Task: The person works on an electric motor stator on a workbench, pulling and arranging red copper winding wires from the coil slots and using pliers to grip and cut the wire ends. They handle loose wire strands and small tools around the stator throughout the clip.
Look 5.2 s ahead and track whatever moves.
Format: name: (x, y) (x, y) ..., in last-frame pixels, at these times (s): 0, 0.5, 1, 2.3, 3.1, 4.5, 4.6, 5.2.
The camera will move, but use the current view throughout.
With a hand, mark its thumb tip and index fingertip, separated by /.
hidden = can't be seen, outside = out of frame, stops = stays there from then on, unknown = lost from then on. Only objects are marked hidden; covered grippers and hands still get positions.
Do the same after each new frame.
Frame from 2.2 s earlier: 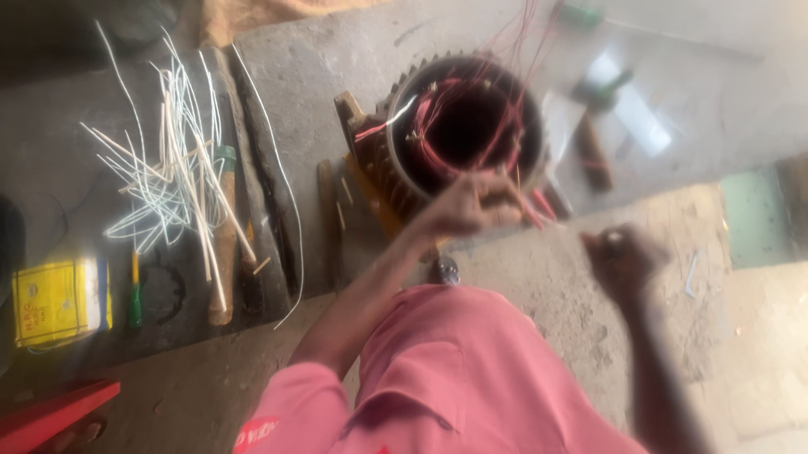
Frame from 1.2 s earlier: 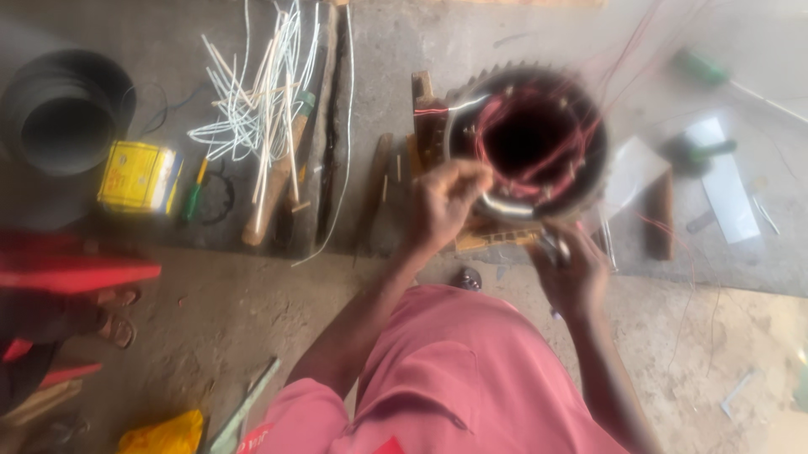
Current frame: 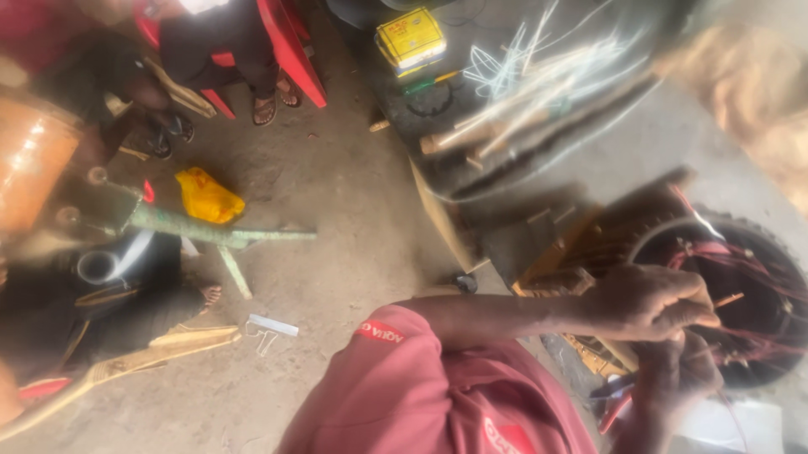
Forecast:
blue-handled scissors: (627, 382) hidden hidden outside outside hidden hidden hidden
bunch of red copper wire strands: (764, 338) (764, 338) (764, 338) (764, 338) (800, 353) hidden hidden (795, 358)
left hand: (705, 321)/(698, 315) (712, 337)/(714, 327) (695, 305)/(704, 288) (732, 325)/(732, 324) (775, 345)/(766, 339) (787, 348)/outside (792, 351)/outside (754, 353)/(772, 352)
right hand: (673, 326)/(652, 329) (679, 346)/(676, 337) unknown

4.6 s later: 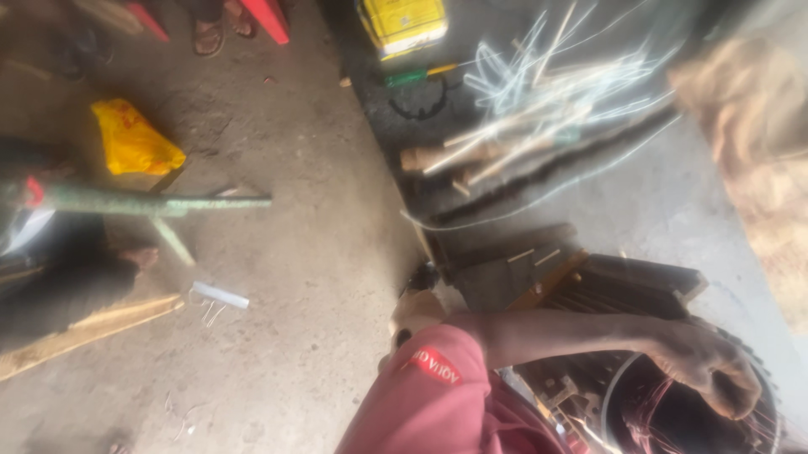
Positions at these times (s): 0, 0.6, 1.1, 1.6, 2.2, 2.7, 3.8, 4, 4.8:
blue-handled scissors: hidden hidden outside (795, 387) outside outside outside outside outside
bunch of red copper wire strands: hidden (731, 428) (726, 411) (708, 379) (728, 398) (751, 424) (766, 427) (765, 420) (773, 424)
left hand: (735, 431)/(754, 431) (699, 418)/(713, 418) (677, 407)/(692, 412) (689, 407)/(707, 406) (712, 402)/(714, 403) (692, 400)/(702, 402) (727, 392)/(727, 396) (727, 389)/(726, 392) (738, 385)/(732, 390)
right hand: (695, 385)/(711, 363) (719, 420)/(746, 402) (693, 430)/(697, 400) outside/(721, 413) (728, 423)/(724, 413) (723, 451)/(726, 437) (716, 434)/(794, 411) (707, 437)/(796, 416) (706, 415)/outside

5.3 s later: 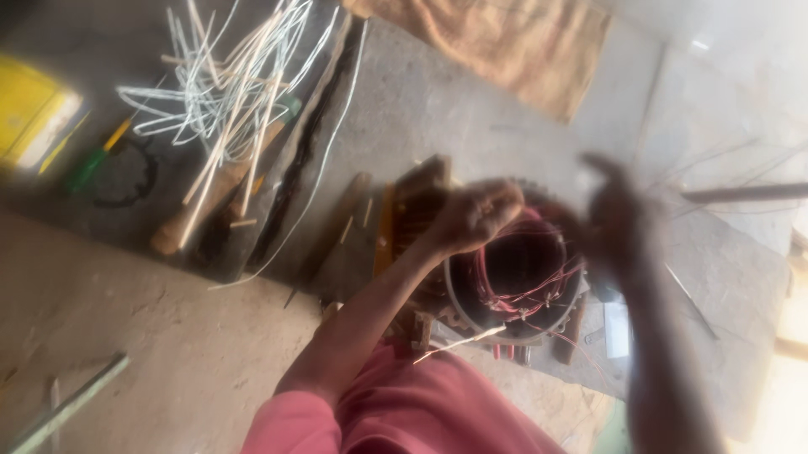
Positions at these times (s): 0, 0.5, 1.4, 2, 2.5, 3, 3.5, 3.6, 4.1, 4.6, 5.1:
blue-handled scissors: (609, 246) (560, 262) (601, 293) (538, 304) (561, 310) (595, 219) (600, 216) (605, 217) (603, 175) (604, 172) (641, 106)
left hand: (516, 206)/(520, 209) (515, 214)/(521, 207) (519, 214)/(516, 223) (522, 217)/(525, 221) (523, 218)/(530, 219) (522, 215)/(529, 219) (526, 219)/(532, 223) (525, 217)/(533, 221) (518, 206)/(525, 208) (516, 189)/(521, 195) (518, 206)/(520, 212)
right hand: (548, 212)/(577, 168) (523, 229)/(513, 200) (583, 256)/(593, 216) (539, 251)/(541, 210) (554, 260)/(551, 242) (533, 234)/(534, 214) (564, 238)/(573, 227) (563, 222)/(565, 219) (553, 167)/(557, 155) (543, 185)/(557, 164) (602, 216)/(623, 170)

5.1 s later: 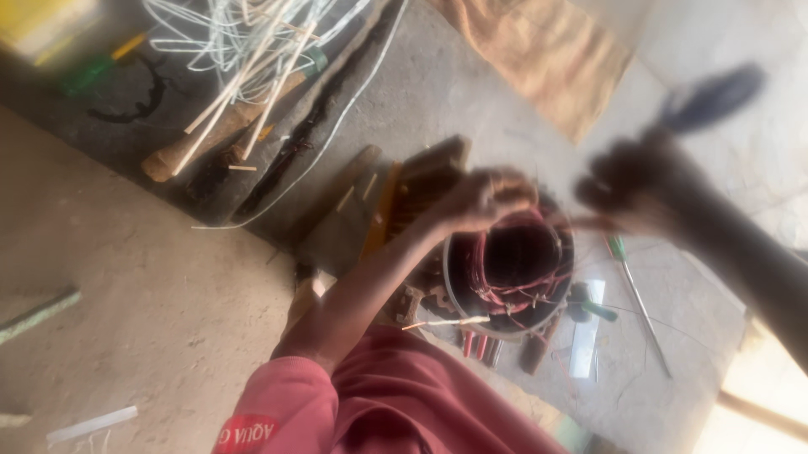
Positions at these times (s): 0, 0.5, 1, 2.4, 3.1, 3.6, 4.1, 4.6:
blue-handled scissors: (663, 131) (652, 206) (621, 248) (616, 241) (660, 199) (640, 153) (617, 163) (571, 249)
right hand: (603, 231)/(632, 189) (590, 222)/(618, 223) (595, 203)/(592, 212) (571, 210)/(593, 182) (567, 237)/(594, 204) (581, 247)/(622, 213) (546, 228)/(584, 210) (546, 199)/(561, 226)

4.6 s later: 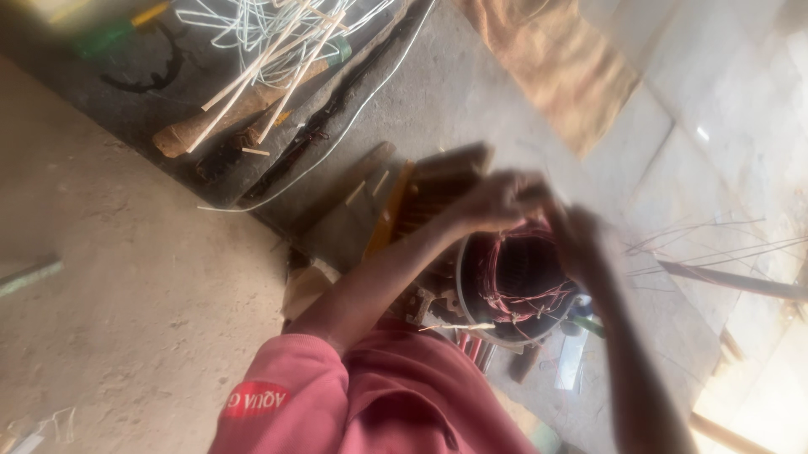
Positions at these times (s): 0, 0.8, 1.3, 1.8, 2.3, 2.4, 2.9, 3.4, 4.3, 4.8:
blue-handled scissors: (574, 262) (591, 293) (582, 300) (567, 297) (576, 289) (613, 300) (703, 277) (697, 232) (605, 259) (602, 257)
bunch of red copper wire strands: (566, 219) (570, 225) (566, 233) (566, 238) (564, 231) (565, 231) (568, 234) (571, 234) (568, 225) (567, 224)
left hand: (540, 208)/(543, 212) (537, 212)/(541, 211) (536, 208)/(527, 219) (539, 214)/(528, 224) (544, 220)/(527, 215) (540, 206)/(532, 211) (537, 218)/(534, 223) (536, 223)/(539, 226) (540, 205)/(541, 209) (542, 210)/(543, 216)
right hand: (555, 211)/(566, 238) (594, 243)/(606, 216) (603, 241)/(599, 235) (601, 244)/(601, 234) (597, 216)/(585, 220) (639, 225)/(624, 227) (612, 252)/(626, 234) (594, 277)/(632, 255) (544, 249)/(546, 215) (570, 227)/(586, 197)

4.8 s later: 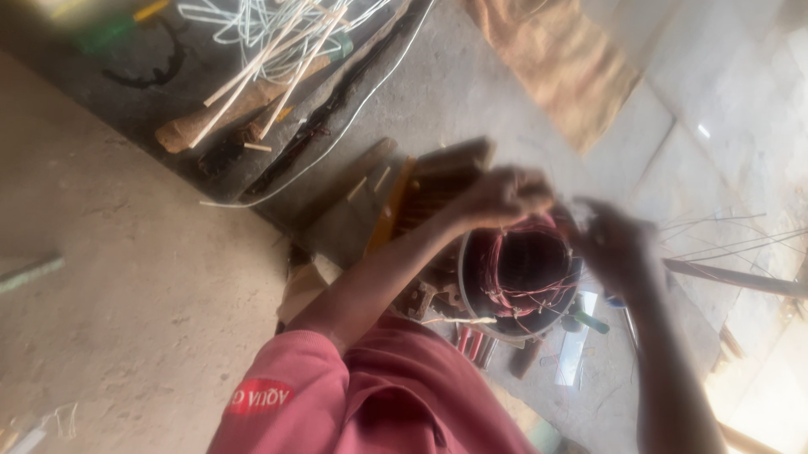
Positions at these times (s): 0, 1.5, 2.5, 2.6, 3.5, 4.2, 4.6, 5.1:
blue-handled scissors: (603, 252) (563, 260) (612, 293) (601, 266) (669, 205) (607, 310) (566, 288) (593, 310)
left hand: (543, 205)/(544, 211) (539, 205)/(542, 208) (538, 213)/(536, 218) (538, 212)/(537, 216) (532, 220)/(532, 223) (538, 204)/(541, 208) (534, 207)/(536, 209) (534, 208)/(532, 214)
right hand: (572, 223)/(587, 192) (545, 215)/(544, 198) (612, 252)/(619, 243) (578, 236)/(589, 226) (561, 252)/(591, 241) (586, 262)/(587, 231) (567, 242)/(568, 213) (590, 261)/(604, 244)

